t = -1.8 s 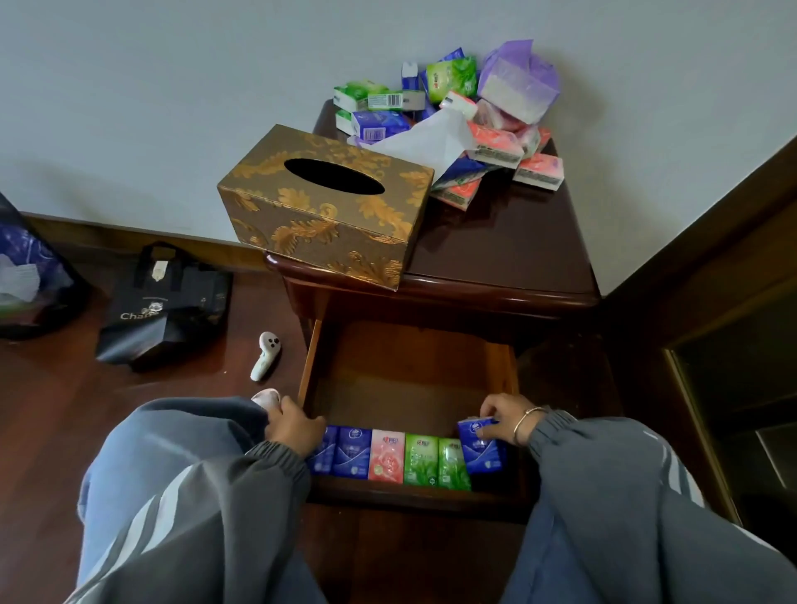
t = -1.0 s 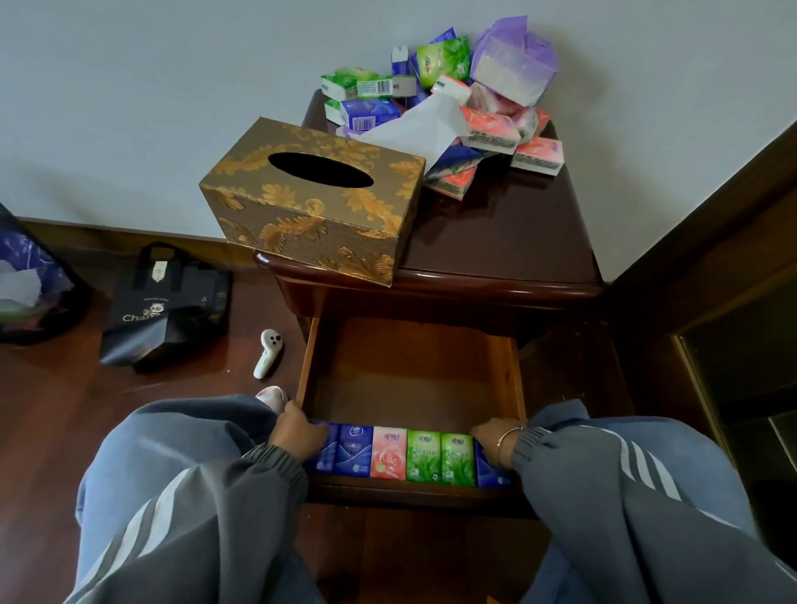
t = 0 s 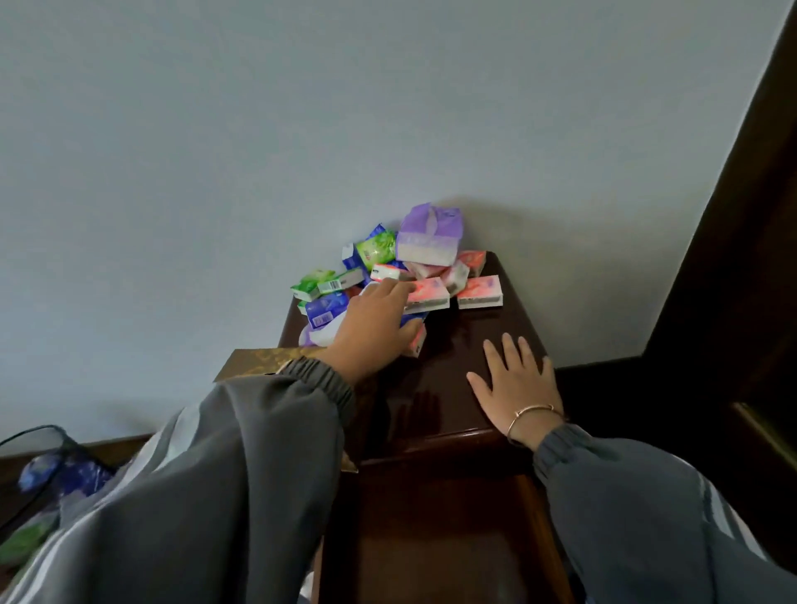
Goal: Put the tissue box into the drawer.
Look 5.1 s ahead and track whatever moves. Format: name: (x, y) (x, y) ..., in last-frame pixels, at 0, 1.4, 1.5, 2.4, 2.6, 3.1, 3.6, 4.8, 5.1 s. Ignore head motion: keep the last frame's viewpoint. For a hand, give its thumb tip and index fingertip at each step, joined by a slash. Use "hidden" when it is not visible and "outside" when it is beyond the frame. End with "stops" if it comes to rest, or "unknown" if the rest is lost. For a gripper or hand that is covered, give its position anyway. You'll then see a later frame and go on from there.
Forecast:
pink tissue pack: (426, 294) (351, 287) (344, 285) (306, 295) (286, 299) (288, 299) stops
pink tissue pack: (479, 291) (479, 310) (476, 304) (282, 324) (272, 328) (274, 333) stops
pink tissue pack: (389, 273) (389, 273) (389, 273) (389, 273) (386, 273) (384, 259) (478, 309) (480, 318) (468, 316)
left hand: (420, 316)/(414, 283) (377, 292)/(333, 279) (378, 282)/(331, 275) (300, 302)/(309, 298) (278, 302)/(289, 298) (282, 312)/(290, 303) stops
right hand: (471, 371)/(488, 338) (482, 316)/(496, 296) (481, 307)/(490, 287) (401, 291)/(403, 287) (378, 276)/(389, 260) (378, 262)/(384, 246) (460, 292)/(456, 295) (467, 317)/(434, 320) (455, 320)/(447, 298)

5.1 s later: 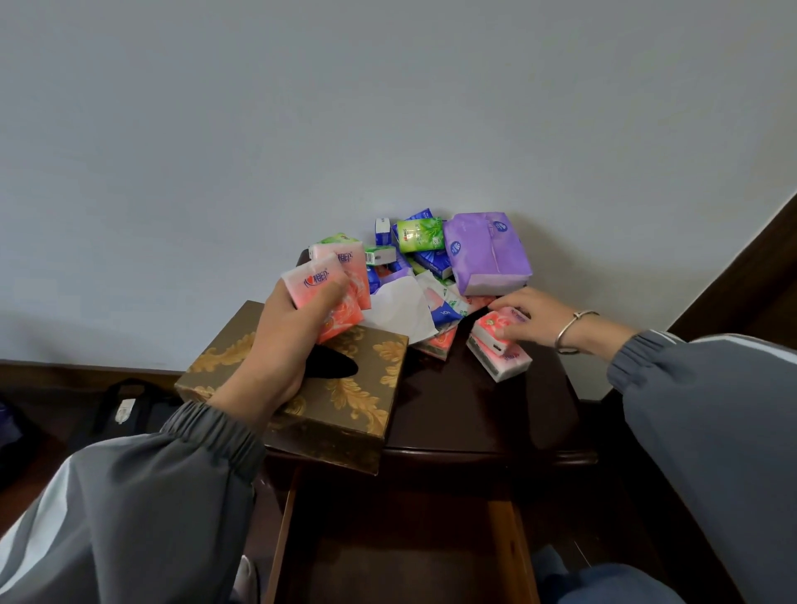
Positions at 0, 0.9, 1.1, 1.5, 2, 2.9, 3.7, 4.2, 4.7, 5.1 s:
pink tissue pack: (346, 266) (336, 265) (307, 256) (338, 574) (232, 587) (259, 563) (265, 568) (294, 583) (282, 597) outside
pink tissue pack: (323, 298) (316, 295) (299, 289) outside outside (235, 602) outside outside outside outside
pink tissue pack: (499, 330) (487, 338) (518, 341) (550, 600) (399, 578) (377, 574) (370, 592) outside stops
pink tissue pack: (499, 359) (479, 353) (500, 358) outside outside (372, 601) outside outside hidden hidden
left hand: (343, 277)/(338, 268) (340, 275)/(320, 265) (328, 274)/(292, 260) outside/(306, 530) (245, 596)/(250, 582) (261, 565)/(267, 556) (269, 567)/(269, 559) (282, 576)/(308, 570) (280, 566)/(295, 565) (287, 569)/(306, 573)
right hand: (495, 332)/(486, 306) (480, 357)/(502, 325) (500, 350)/(528, 325) outside/(520, 566) (379, 597)/(404, 564) (367, 568)/(397, 548) (347, 592)/(359, 537) (305, 591)/(313, 557) (296, 593)/(300, 566) outside/(294, 588)

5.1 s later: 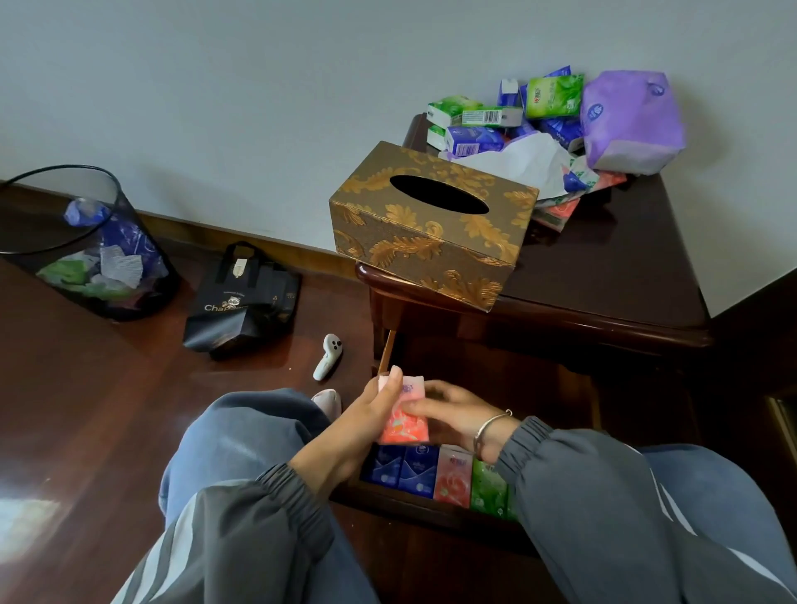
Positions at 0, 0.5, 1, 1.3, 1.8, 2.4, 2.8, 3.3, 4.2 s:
pink tissue pack: (403, 410) (417, 395) (423, 409) (422, 420) (426, 421) (426, 421) (426, 421) (426, 421) hidden
pink tissue pack: (402, 411) (417, 393) (423, 407) (422, 417) (425, 418) (425, 418) (425, 418) (425, 418) hidden
pink tissue pack: (455, 437) (455, 437) (455, 437) (455, 437) (462, 427) (467, 430) (469, 428) (469, 428) hidden
blue tissue pack: (474, 142) (474, 142) (474, 142) (474, 142) (474, 142) (474, 142) (474, 142) (474, 142) (469, 109)
left hand: (404, 369)/(411, 383) (381, 392)/(380, 403) (384, 391)/(381, 400) (384, 392)/(378, 399) (385, 394)/(378, 400) (385, 410)/(383, 419) (442, 353)/(449, 338) (505, 128)/(507, 115) (475, 131)/(443, 114)
right hand: (397, 407)/(401, 391) (413, 393)/(437, 382) (422, 402)/(420, 383) (420, 405)/(415, 386) (457, 406)/(456, 399) (472, 416)/(461, 404) (641, 290)/(643, 263) (589, 247)/(606, 223) (590, 247)/(610, 221)

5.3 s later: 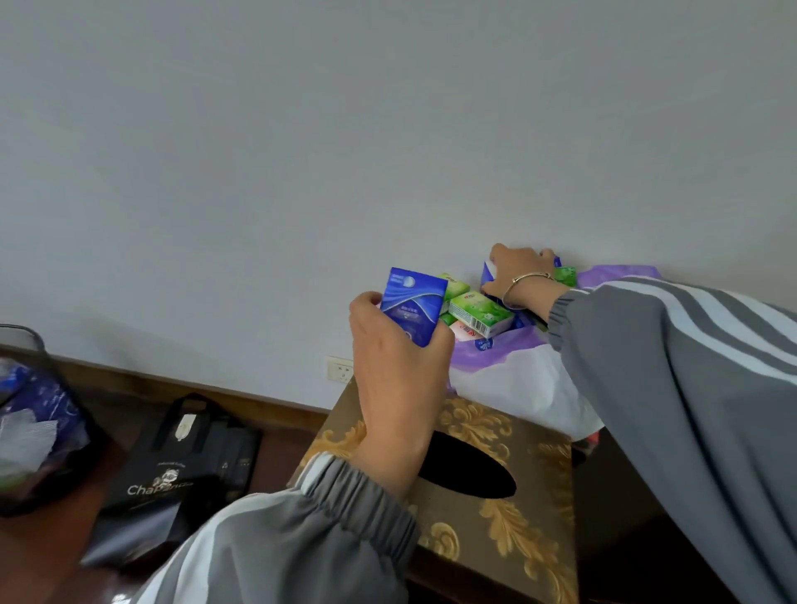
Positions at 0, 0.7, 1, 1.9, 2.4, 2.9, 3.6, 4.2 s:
blue tissue pack: (412, 305) (448, 301) (350, 288) (352, 286) (364, 283) outside outside outside
blue tissue pack: (491, 274) (470, 317) (370, 292) (380, 295) (392, 298) outside outside outside
pair of green tissue packs: (471, 306) (471, 306) (471, 306) (427, 287) (524, 228) outside outside outside
left hand: (445, 316)/(389, 288) (463, 296)/(452, 296) (353, 278)/(322, 280) (365, 283)/(336, 279) (383, 283)/(336, 268) outside outside outside
right hand: (487, 283)/(496, 265) (474, 268)/(458, 264) (467, 308)/(482, 274) (421, 301)/(441, 266) (489, 250)/(533, 225) outside outside outside

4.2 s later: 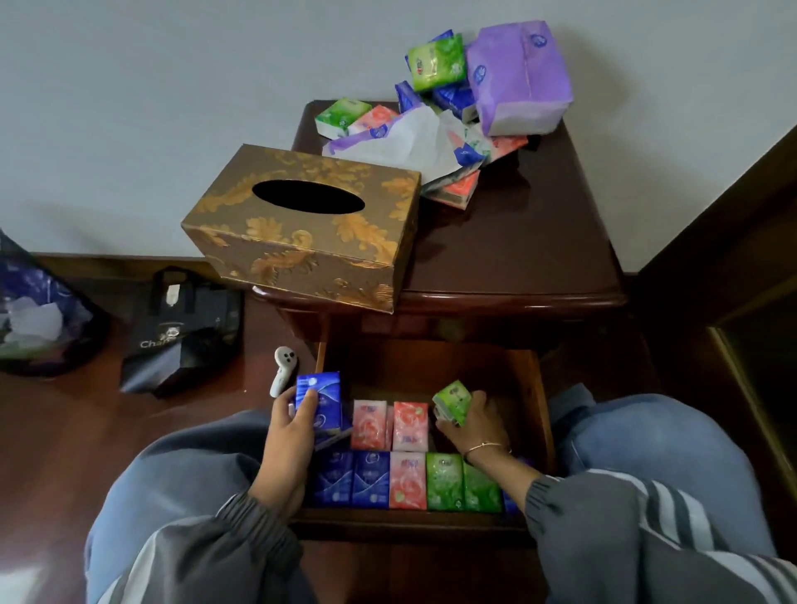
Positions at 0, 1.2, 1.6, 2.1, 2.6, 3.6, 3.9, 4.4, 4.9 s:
pink tissue pack: (374, 427) (375, 431) (383, 432) (383, 432) (383, 432) (383, 432) (383, 432) (393, 426) (403, 420)
pink tissue pack: (369, 425) (383, 431) (398, 431) (398, 431) (398, 431) (398, 431) (398, 431) (402, 426) (406, 420)
pink tissue pack: (410, 426) (410, 426) (410, 426) (410, 426) (410, 426) hidden hidden hidden (432, 423)
blue tissue pack: (316, 402) (334, 400) (350, 381) (360, 392) (356, 407) (341, 415) (344, 417) (340, 426) (341, 414)
blue tissue pack: (320, 401) (351, 400) (358, 380) (361, 391) (359, 406) (343, 412) (345, 414) (342, 425) (341, 413)
pair of green tissue packs: (453, 403) (473, 407) stops
left hand: (312, 391)/(312, 386) (346, 386)/(337, 376) (353, 368)/(341, 359) (375, 398)/(373, 377) (370, 414)/(332, 370) (314, 404)/(320, 390) (314, 403)/(324, 393) (314, 402)/(321, 391) (395, 402)/(387, 379)
right hand: (437, 421)/(471, 404) (376, 446)/(368, 408) (394, 375)/(384, 370) (369, 376)/(375, 373) (354, 393)/(358, 384) (342, 402)/(353, 392) (346, 408)/(356, 393) (347, 409)/(355, 400) (421, 415)/(426, 384)

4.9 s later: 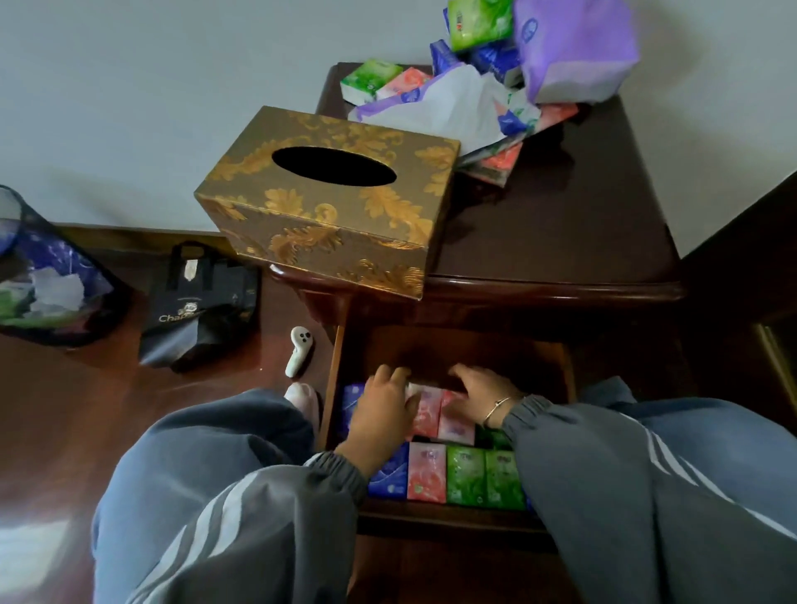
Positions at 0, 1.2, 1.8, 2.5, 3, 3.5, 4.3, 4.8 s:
pink tissue pack: (423, 411) (394, 418) (393, 414) stops
pink tissue pack: (425, 410) (393, 417) (391, 405) stops
pink tissue pack: (457, 418) (431, 413) (433, 420) stops
pair of green tissue packs: (497, 437) (497, 437) (498, 419) (502, 413) (494, 370) (471, 388) (484, 407) (463, 419)
left hand: (415, 391)/(407, 367) (399, 403)/(409, 382) (461, 394)/(462, 374) (475, 425)/(466, 405) (467, 382)/(453, 364) (464, 384)/(469, 395) (357, 381)/(345, 356) (352, 406)/(333, 394)
right hand: (441, 406)/(447, 374) (437, 398)/(434, 386) (506, 399)/(510, 376) (496, 421)/(517, 404) (502, 381)/(512, 370) (469, 397)/(471, 392) (482, 392)/(489, 381) (459, 398)/(468, 387)

